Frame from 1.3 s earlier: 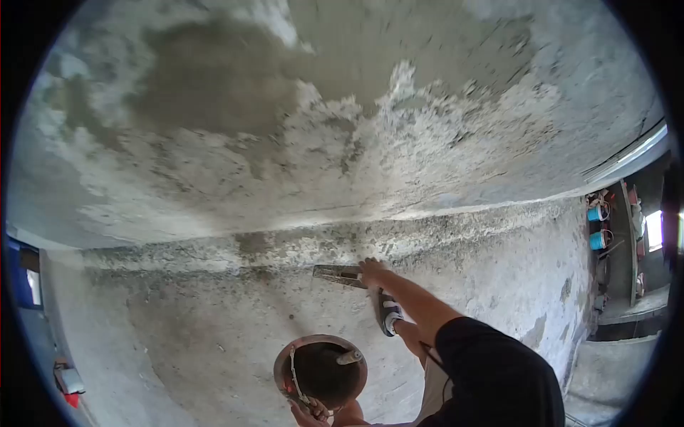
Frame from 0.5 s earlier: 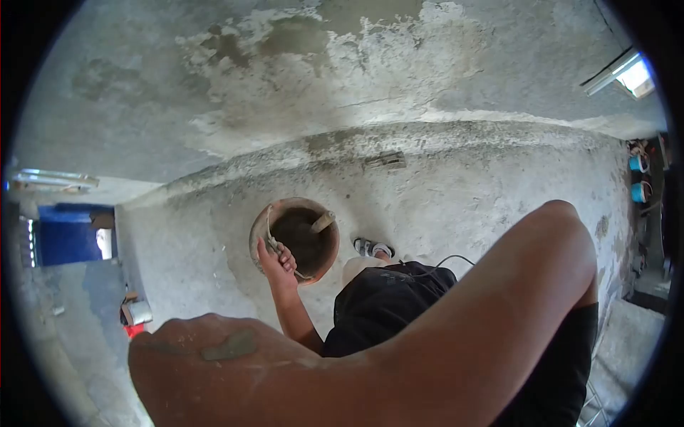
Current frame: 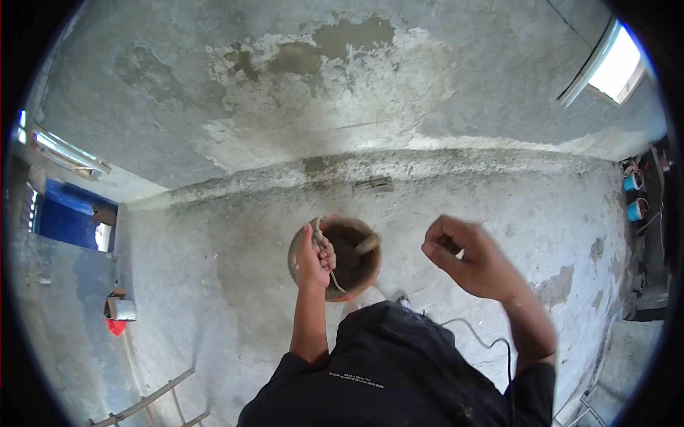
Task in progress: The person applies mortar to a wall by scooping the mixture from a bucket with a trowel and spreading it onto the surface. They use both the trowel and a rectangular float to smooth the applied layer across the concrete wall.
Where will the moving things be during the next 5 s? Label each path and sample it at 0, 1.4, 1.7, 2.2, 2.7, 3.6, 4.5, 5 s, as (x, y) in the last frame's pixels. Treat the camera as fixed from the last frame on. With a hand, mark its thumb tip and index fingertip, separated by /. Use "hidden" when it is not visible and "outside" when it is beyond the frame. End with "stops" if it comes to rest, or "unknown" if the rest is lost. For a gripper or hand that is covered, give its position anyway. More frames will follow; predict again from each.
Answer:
orange mortar bucket with rope handle: (337, 257) (258, 228) (260, 217) (298, 177) (281, 154) (258, 133) (281, 135) (270, 142)
pointed trowel with wooden handle: (364, 247) hidden (321, 224) (342, 201) (303, 179) stops
left hand: (302, 224)/(320, 244) (276, 204)/(276, 225) (257, 184)/(263, 203) (299, 139)/(309, 149) (297, 120)/(305, 132) (264, 104)/(271, 113) (277, 105)/(284, 115) (270, 111)/(278, 121)
right hand: (429, 250)/(435, 250) (313, 238)/(315, 226) (327, 227)/(319, 209) (343, 197)/(345, 195) (263, 225)/(265, 222) (254, 222)/(255, 219) (330, 261)/(335, 262) (287, 213)/(288, 208)

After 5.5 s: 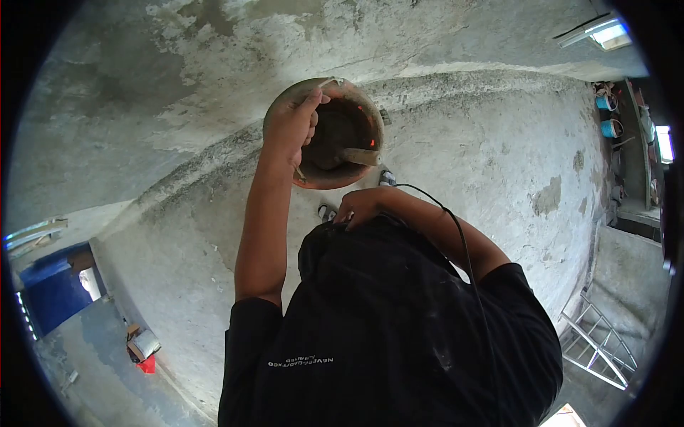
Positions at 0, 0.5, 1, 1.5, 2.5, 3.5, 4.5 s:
orange mortar bucket with rope handle: (326, 133) (311, 132) (298, 147) (281, 150) (319, 140) (318, 137) (317, 150)
pointed trowel with wooden handle: (351, 156) (351, 156) (351, 156) (351, 156) (339, 172) (346, 137) (337, 156)
left hand: (318, 91)/(326, 104) (302, 92)/(310, 104) (287, 108)/(297, 118) (268, 117)/(282, 126) (304, 110)/(314, 118) (308, 100)/(323, 105) (321, 100)/(333, 111)
right hand: (349, 231)/(334, 226) (330, 245)/(323, 239) (325, 264)/(313, 244) (316, 234)/(308, 214) (340, 191)/(337, 173) (347, 157)/(349, 149) (358, 159)/(371, 154)

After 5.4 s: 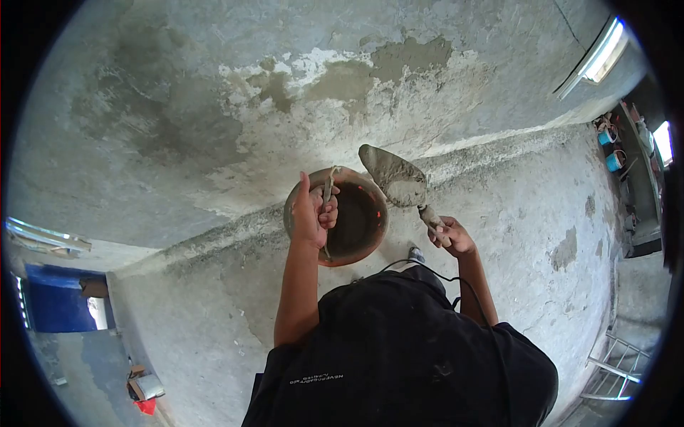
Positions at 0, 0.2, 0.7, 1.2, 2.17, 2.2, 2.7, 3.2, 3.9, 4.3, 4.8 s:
orange mortar bucket with rope handle: (340, 216) (336, 210) (336, 146) (322, 127) (329, 158) (329, 157) (329, 158) (330, 160) (340, 131) (354, 134) (346, 132)
pointed trowel with wooden handle: (405, 189) (396, 180) (380, 150) (393, 104) (403, 97) (401, 94) (380, 106) (380, 112) (353, 149) (346, 160) (352, 169)
left hand: (300, 174)/(335, 192) (292, 165)/(328, 183) (291, 119)/(323, 135) (287, 99)/(309, 118) (283, 129)/(299, 149) (285, 128)/(300, 149) unknown
right hand: (438, 229)/(432, 232) (431, 223)/(423, 225) (415, 187)/(412, 194) (402, 148)/(399, 145) (375, 126)/(398, 121) (375, 123)/(398, 118) (352, 136)/(375, 126) (357, 146)/(380, 137) (368, 166)/(361, 160) (359, 169)/(364, 180) (392, 192)/(382, 199)

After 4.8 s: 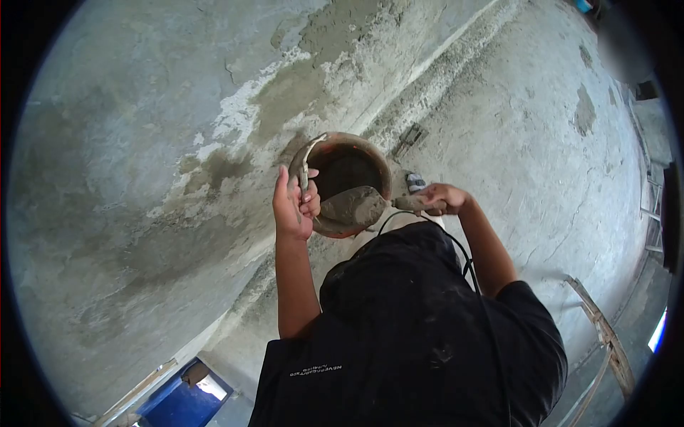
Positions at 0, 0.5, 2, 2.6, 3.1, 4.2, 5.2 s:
orange mortar bucket with rope handle: (341, 181) (323, 193) (319, 212) (319, 216) (322, 213) (333, 188) (334, 196)
pointed trowel with wooden handle: (370, 205) (383, 93) (365, 80) (345, 75) (358, 67) (368, 191) (357, 201)
left hand: (278, 168)/(316, 174) (255, 194)/(290, 196) (247, 221)/(279, 224) (252, 219)/(283, 223) (253, 220)/(285, 223) (309, 170)/(318, 158) (311, 155)/(333, 157)
right hand: (425, 201)/(415, 209) (410, 149)/(408, 131) (350, 130)/(376, 105) (331, 131)/(358, 107) (346, 118)/(371, 95) (409, 195)/(397, 176) (385, 196)/(400, 192)

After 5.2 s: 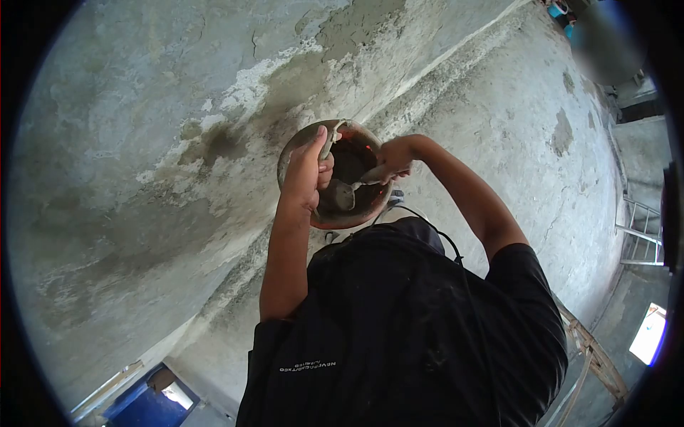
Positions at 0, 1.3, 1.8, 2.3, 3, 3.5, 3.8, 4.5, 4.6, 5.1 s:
orange mortar bucket with rope handle: (337, 174) (341, 161) (372, 133) (420, 86) (383, 116) (366, 121) (375, 121) (374, 129) (372, 127) (377, 123)
pointed trowel with wooden handle: (351, 190) (395, 153) (410, 138) (442, 90) (398, 28) (410, 5) (396, 25) (402, 33) (422, 30) (397, 26)
left hand: (320, 131)/(339, 138) (305, 104)/(322, 133) (337, 78)/(356, 107) (379, 61)/(395, 85) (340, 106)/(359, 122) (314, 118)/(334, 131) (323, 115)/(346, 125) (326, 121)/(344, 136) (324, 120)/(342, 136) (327, 116)/(345, 131)
right hand: (379, 185)/(392, 183) (426, 195)/(423, 198) (440, 187)/(440, 193) (472, 132)/(467, 139) (389, 69)/(414, 53) (389, 35)/(413, 30) (391, 65)/(413, 53) (403, 77)/(419, 64) (414, 66)/(433, 55) (396, 67)/(413, 53)

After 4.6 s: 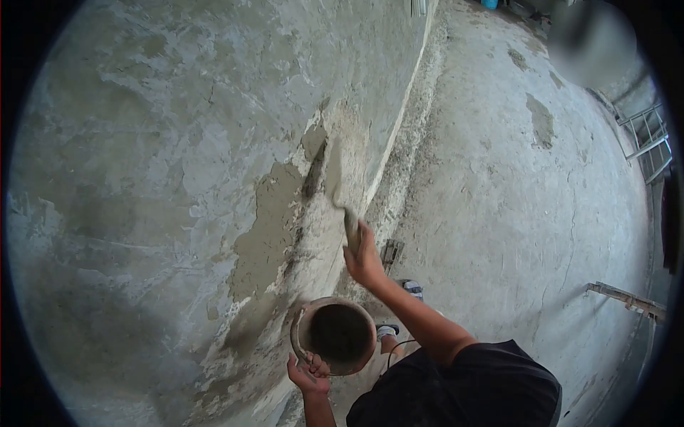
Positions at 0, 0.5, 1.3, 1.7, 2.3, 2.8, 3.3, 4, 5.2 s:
orange mortar bucket with rope handle: (333, 335) (337, 330) (342, 329) (343, 335) (345, 341) (346, 331) (358, 331) (344, 346) (333, 339)
pointed trowel with wooden handle: (337, 192) (312, 195) (332, 226) (323, 146) (395, 267) (358, 326) (365, 343) (374, 335) (345, 209)
left hand: (288, 353)/(309, 361) (289, 350)/(310, 355) (297, 344)/(317, 351) (295, 354)/(316, 361) (304, 348)/(321, 358) (315, 339)/(331, 334) (329, 330)/(344, 327) (288, 356)/(323, 345) (269, 355)/(298, 355)
right hand: (347, 248)/(362, 221) (334, 249)/(343, 222) (346, 277)/(357, 253) (321, 201)/(338, 178) (431, 292)/(431, 270) (384, 324)/(374, 324) (384, 334)/(384, 329) (423, 321)/(414, 318) (382, 265)/(382, 245)

